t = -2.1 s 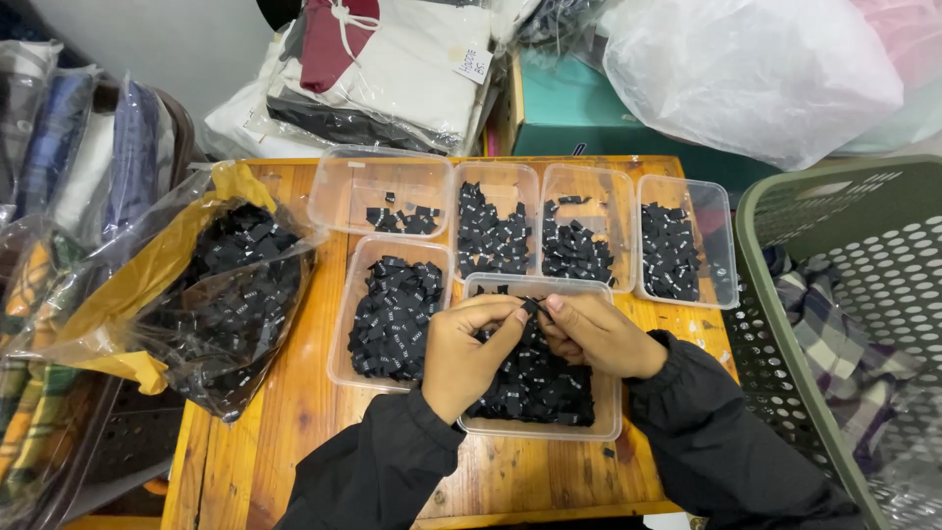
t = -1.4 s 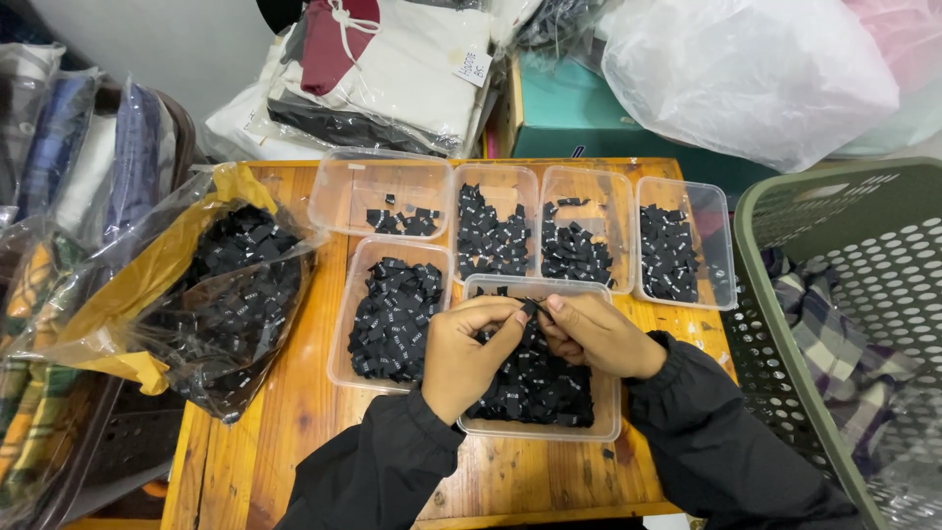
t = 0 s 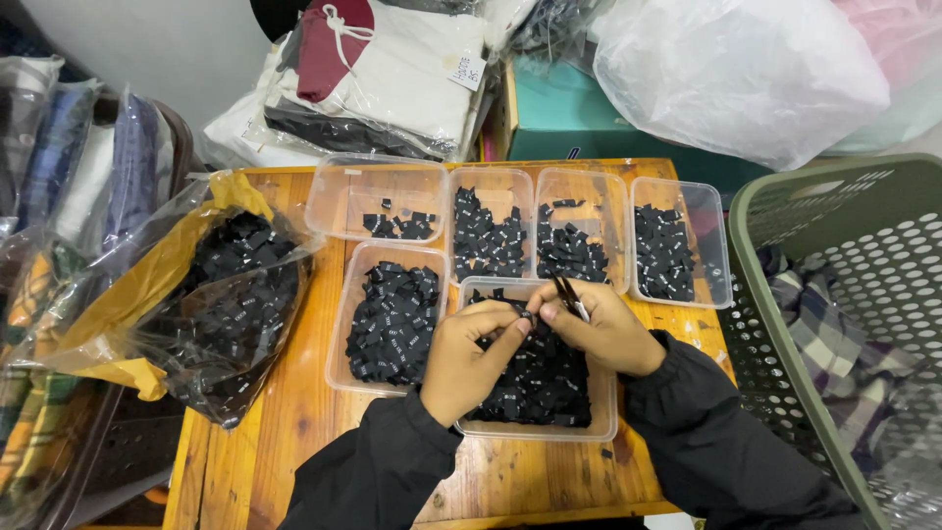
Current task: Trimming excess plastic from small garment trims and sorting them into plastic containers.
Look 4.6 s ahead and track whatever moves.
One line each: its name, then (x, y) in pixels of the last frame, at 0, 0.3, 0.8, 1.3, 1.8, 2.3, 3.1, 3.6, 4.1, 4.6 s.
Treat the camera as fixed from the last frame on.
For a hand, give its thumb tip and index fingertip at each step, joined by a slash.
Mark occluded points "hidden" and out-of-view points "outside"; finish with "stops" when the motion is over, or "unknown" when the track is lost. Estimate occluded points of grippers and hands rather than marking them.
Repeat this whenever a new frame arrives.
black thread snips: (571, 299) (572, 304) (567, 310) (574, 300) (572, 303) (551, 312) (541, 324) stops
small black size label: (528, 315) (532, 320) (529, 320) (521, 311) (532, 320) (516, 304) stops
left hand: (523, 322)/(534, 329) (532, 330)/(540, 331) (522, 315)/(525, 318) (516, 316)/(516, 319) (529, 324)/(529, 324) (506, 307)/(513, 308) (506, 300)/(514, 295) (514, 307)/(519, 301) stops
right hand: (539, 302)/(528, 304) (533, 322)/(530, 317) (533, 332)/(531, 329) (540, 309)/(537, 312) (537, 311)/(535, 314) (558, 293)/(535, 328) (544, 303)/(528, 345) (542, 300)/(537, 345) stops

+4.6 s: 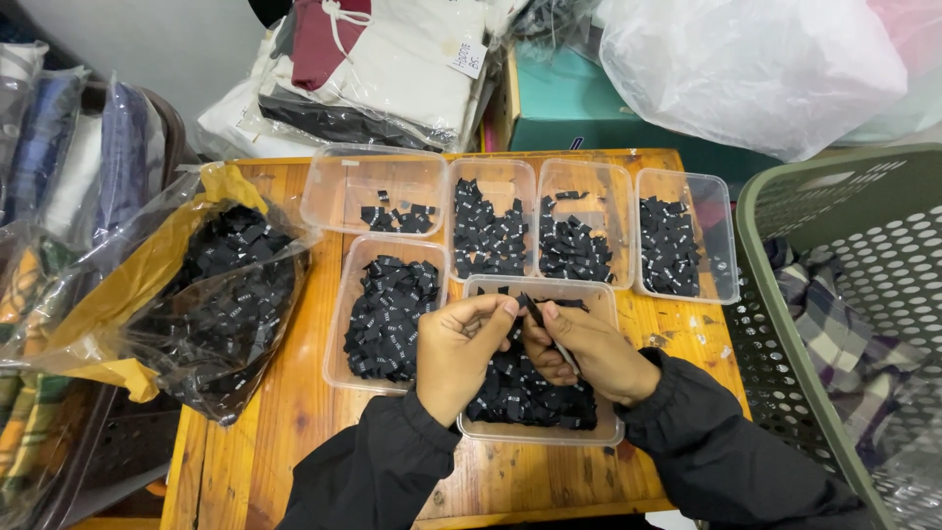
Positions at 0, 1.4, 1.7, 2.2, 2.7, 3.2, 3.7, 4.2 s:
black thread snips: (542, 322) (540, 323) (577, 289) (663, 286) (649, 260) (570, 315) (580, 311) (571, 321)
small black size label: (520, 303) (520, 308) (550, 299) (617, 274) hidden hidden hidden hidden
small black size label: hidden hidden hidden hidden hidden (535, 320) (514, 313) (537, 324)
left hand: (513, 304)/(519, 298) (513, 306)/(518, 300) (509, 307)/(522, 300) (538, 328)/(545, 323) (529, 359)/(518, 374) (524, 324)/(534, 325) (512, 318)/(520, 313) (537, 328)/(538, 321)
right hand: (543, 297)/(542, 340) (541, 297)/(543, 345) (575, 281)/(552, 308) (621, 272)/(621, 278) (615, 254)/(611, 234) (548, 320)/(537, 310) (552, 312)/(545, 317) (543, 323)/(543, 326)

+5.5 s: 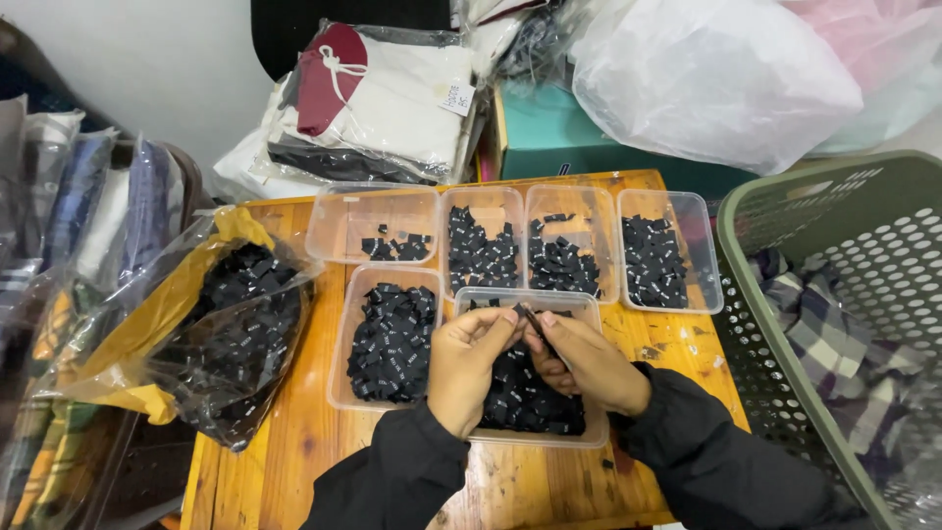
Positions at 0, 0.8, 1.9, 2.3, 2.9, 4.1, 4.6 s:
black thread snips: (539, 330) (537, 334) (536, 332) (537, 332) (538, 333) (570, 301) (568, 308)
small black size label: (520, 314) (520, 319) (521, 318) (521, 320) (522, 320) (534, 328) (521, 317)
left hand: (514, 314)/(521, 309) (520, 322)/(523, 315) (514, 321)/(519, 314) (516, 323)/(521, 316) (518, 325)/(522, 317) (531, 335)/(534, 330) (534, 328)/(532, 316)
right hand: (543, 313)/(531, 350) (538, 311)/(540, 356) (541, 310)/(542, 354) (540, 310)/(543, 354) (538, 309)/(543, 352) (548, 307)/(534, 305) (535, 324)/(535, 317)

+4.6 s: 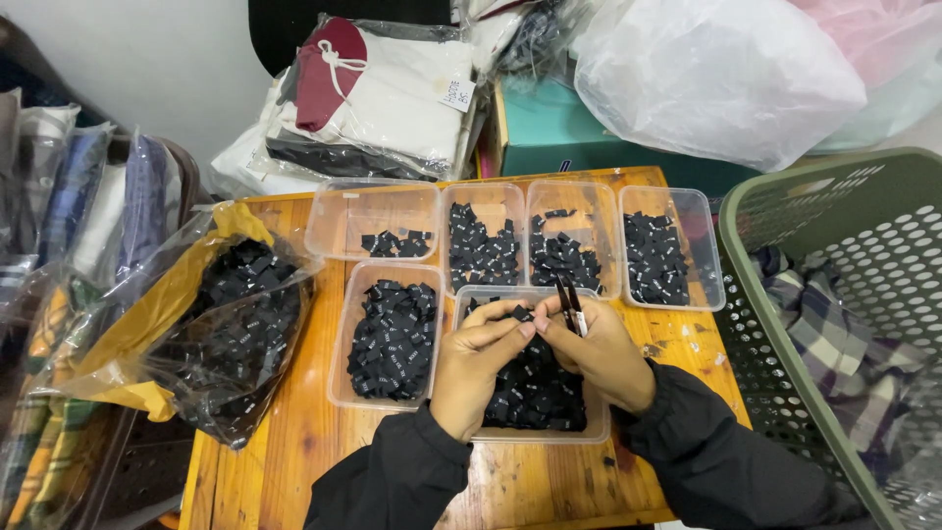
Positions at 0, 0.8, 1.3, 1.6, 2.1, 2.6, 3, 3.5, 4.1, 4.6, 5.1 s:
black thread snips: (571, 306) (573, 312) (571, 310) (569, 310) (565, 309) (564, 311) (574, 300) (566, 310) (543, 328) stops
left hand: (538, 326)/(536, 314) (541, 333)/(537, 331) (526, 322)/(526, 317) (513, 319)/(520, 316) (520, 324)/(525, 324) (508, 315)/(521, 320) (522, 320)/(523, 317) (531, 327)/(529, 317) (523, 315)/(522, 309) stops
right hand: (538, 322)/(538, 315) (533, 319)/(531, 308) (544, 321)/(539, 315) (546, 325)/(538, 317) (545, 329)/(538, 321) (543, 330)/(536, 324) (547, 313)/(542, 308) (537, 323)/(534, 317) (547, 309)/(537, 351) stops

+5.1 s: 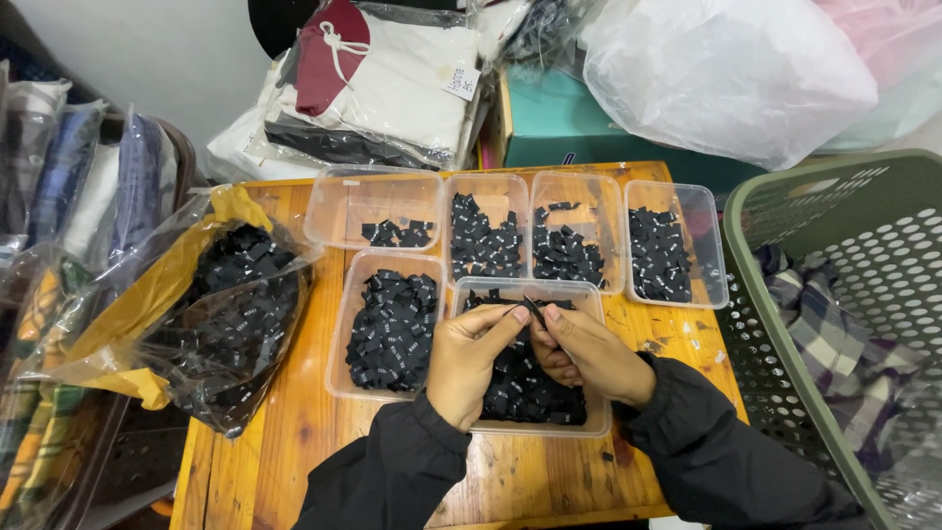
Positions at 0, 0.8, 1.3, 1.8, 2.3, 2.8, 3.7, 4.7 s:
black thread snips: (542, 321) (544, 320) (567, 286) (589, 283) (620, 230) (605, 253) (563, 308) (556, 320)
small black size label: (525, 308) (529, 308) (525, 310) (566, 290) (579, 238) hidden hidden hidden
left hand: (528, 312)/(530, 304) (531, 313)/(530, 305) (517, 315)/(529, 314) (529, 324)/(542, 311) (576, 396)/(575, 370) (532, 376)/(539, 371) (518, 318)/(528, 310) (510, 316)/(520, 309)
right hand: (547, 301)/(547, 344) (547, 301)/(552, 343) (565, 287)/(543, 305) (562, 290)/(560, 291) (578, 242)/(575, 256) (563, 260)/(561, 253) (531, 336)/(539, 325) (527, 323)/(523, 316)

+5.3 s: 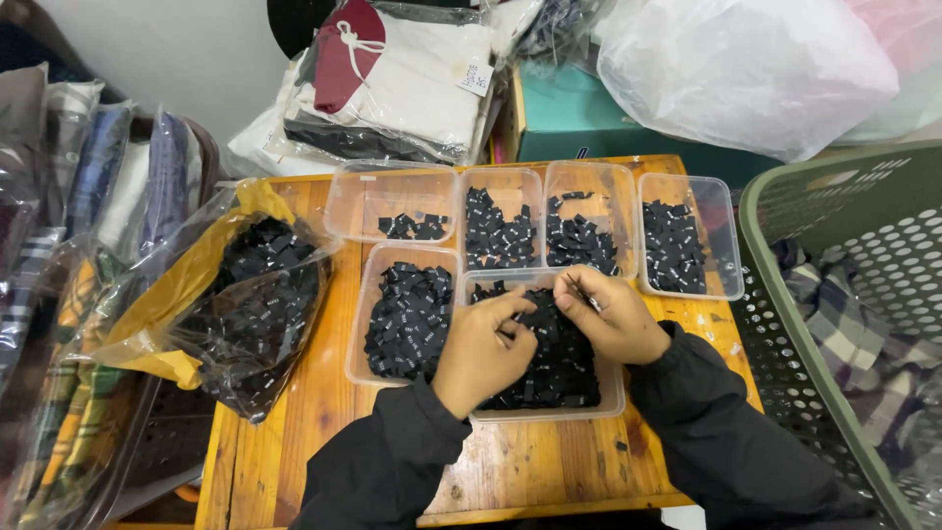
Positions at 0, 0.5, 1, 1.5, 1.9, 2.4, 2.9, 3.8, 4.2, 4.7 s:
black thread snips: (583, 293) (574, 314) (572, 286) (569, 304) (555, 304) stops
small black size label: (561, 287) (539, 302) stops
left hand: (526, 330)/(537, 311) (550, 336)/(546, 288) (534, 311)/(536, 298) (534, 311)/(541, 306) (536, 312)/(543, 311) (528, 301)/(535, 293) stops
right hand: (560, 296)/(555, 295) (542, 318)/(538, 316) (579, 291)/(549, 297) (559, 289)/(566, 331) (549, 291)/(575, 336) stops

